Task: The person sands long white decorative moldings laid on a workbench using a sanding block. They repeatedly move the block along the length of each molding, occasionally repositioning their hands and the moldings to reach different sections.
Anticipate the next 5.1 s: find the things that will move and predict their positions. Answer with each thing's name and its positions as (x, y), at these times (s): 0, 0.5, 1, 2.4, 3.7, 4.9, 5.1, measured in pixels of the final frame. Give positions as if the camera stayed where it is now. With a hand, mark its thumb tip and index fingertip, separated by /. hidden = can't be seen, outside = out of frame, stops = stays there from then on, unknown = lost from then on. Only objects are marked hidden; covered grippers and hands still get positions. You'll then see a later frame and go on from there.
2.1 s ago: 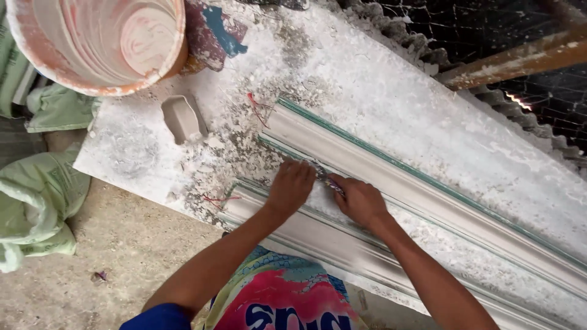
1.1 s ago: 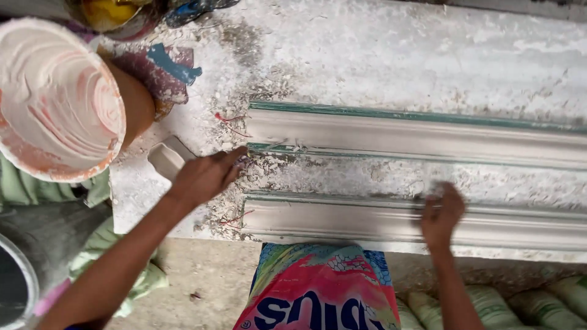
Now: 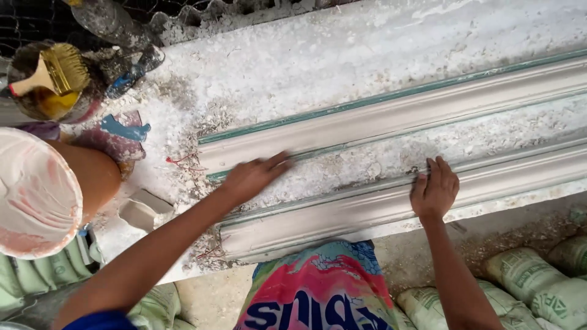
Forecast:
metal putty knife with a dark handle: (286, 161) (385, 146) (337, 144) (453, 117) outside outside outside
left hand: (265, 176)/(287, 165) (361, 159)/(377, 154) (329, 159)/(333, 148) (449, 127)/(451, 119) outside outside outside
right hand: (422, 175)/(429, 160) (422, 173)/(427, 159) (422, 173)/(427, 158) outside outside outside outside

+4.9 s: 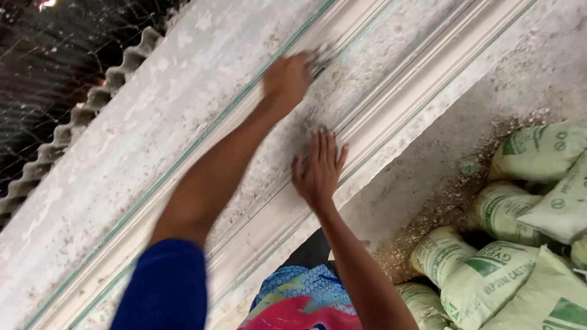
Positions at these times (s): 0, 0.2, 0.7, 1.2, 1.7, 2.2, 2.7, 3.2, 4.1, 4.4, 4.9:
metal putty knife with a dark handle: (311, 64) (326, 45) (333, 47) (325, 51) (358, 17) (361, 16) outside outside outside outside outside
left hand: (308, 72)/(306, 70) (319, 59)/(318, 54) (323, 56)/(331, 42) (320, 61)/(319, 51) (351, 27)/(353, 18) (351, 32)/(353, 23) (363, 10)/(367, 5) (370, 9)/(370, 7) outside/(378, 2) outside outside
right hand: (296, 155)/(313, 131) (300, 156)/(315, 129) (324, 151)/(318, 129) (458, 14)/outside outside outside outside outside outside outside outside

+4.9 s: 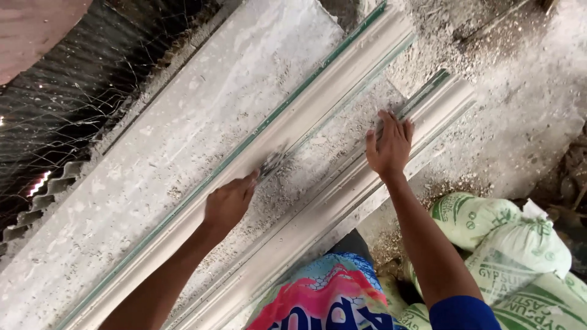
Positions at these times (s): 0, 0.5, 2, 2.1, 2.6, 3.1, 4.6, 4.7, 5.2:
metal putty knife with a dark handle: (265, 171) (284, 153) (368, 85) (334, 115) (438, 62) outside outside outside outside
left hand: (251, 186)/(255, 175) (273, 170)/(276, 158) (351, 102)/(376, 79) (323, 130)/(339, 116) (411, 89)/(428, 68) outside outside outside outside
right hand: (370, 129)/(379, 113) (370, 130)/(380, 113) (367, 132)/(375, 112) (368, 131)/(376, 111) (368, 141)/(379, 123) (315, 196)/(308, 189) outside outside outside

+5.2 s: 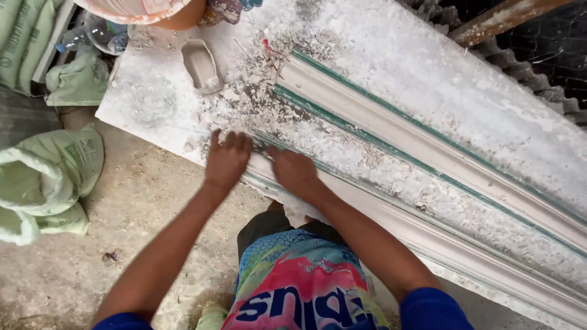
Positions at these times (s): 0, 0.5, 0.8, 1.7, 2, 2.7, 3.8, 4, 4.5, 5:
metal putty knife with a dark handle: (262, 151) (263, 156) (250, 155) (203, 121) (269, 126) (386, 194) (382, 190) (426, 214) (454, 239) (531, 279)
left hand: (247, 150)/(253, 142) (271, 151)/(264, 152) (260, 172)/(270, 169) (222, 139)/(218, 134) (269, 144)/(262, 138) (371, 201)/(385, 197) (370, 196)/(381, 193) (416, 218)/(421, 209) (439, 231)/(453, 237) (503, 278)/(521, 279)
right hand: (280, 163)/(271, 153) (264, 165)/(260, 149) (301, 204)/(302, 171) (312, 194)/(325, 170) (325, 198)/(343, 177) (438, 241)/(459, 260) (433, 245)/(466, 262) (436, 248)/(471, 265) (493, 285)/(522, 296) (502, 283)/(532, 298)

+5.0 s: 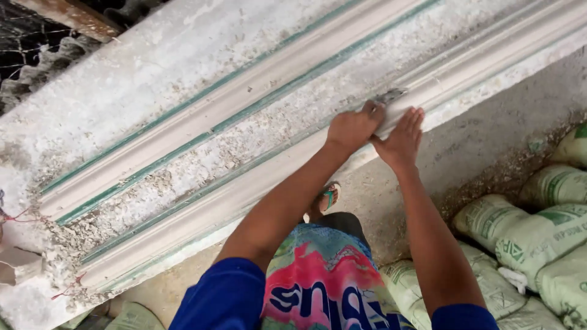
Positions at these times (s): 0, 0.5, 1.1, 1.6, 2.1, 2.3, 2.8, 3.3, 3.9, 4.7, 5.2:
metal putty knife with a dark handle: (381, 103) (161, 208) (276, 140) (238, 166) (248, 162) (302, 130) (349, 113) (511, 24) (532, 28) outside (563, 1)
left hand: (361, 129)/(374, 113) (156, 225)/(155, 202) (261, 150)/(269, 139) (226, 175)/(233, 162) (238, 171)/(247, 160) (294, 140)/(302, 126) (345, 117)/(351, 104) (485, 37)/(508, 17) (503, 47)/(522, 34) outside (545, 8)/(567, 2)
right hand: (364, 135)/(412, 110) (361, 133)/(413, 109) (358, 133)/(411, 111) (357, 133)/(410, 112) (357, 132)/(412, 112) (357, 132)/(411, 112) (359, 135)/(410, 114) (433, 121)/(447, 98) (489, 65)/(541, 35) (517, 68)/(541, 37) outside

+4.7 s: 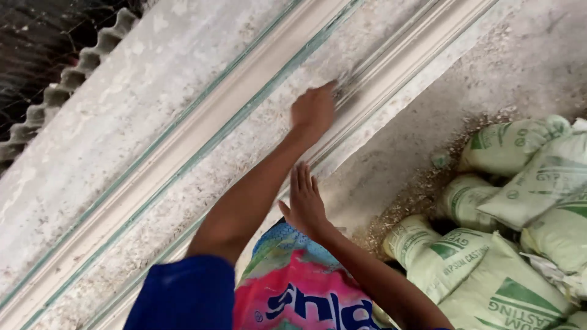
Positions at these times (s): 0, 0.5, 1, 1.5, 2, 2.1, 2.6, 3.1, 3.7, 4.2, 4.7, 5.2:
metal putty knife with a dark handle: (338, 93) (268, 162) (355, 74) (403, 22) (434, 11) (418, 21) (422, 14) outside outside outside outside (389, 67)
left hand: (326, 107)/(332, 87) (248, 177)/(268, 166) (344, 90)/(352, 71) (391, 40)/(397, 25) (402, 48)/(428, 24) (389, 56)/(416, 31) (399, 43)/(423, 20) outside outside outside outside (404, 83)/(384, 75)
right hand: (277, 201)/(294, 166) (425, 93)/(428, 94) outside outside outside outside outside outside outside outside outside outside

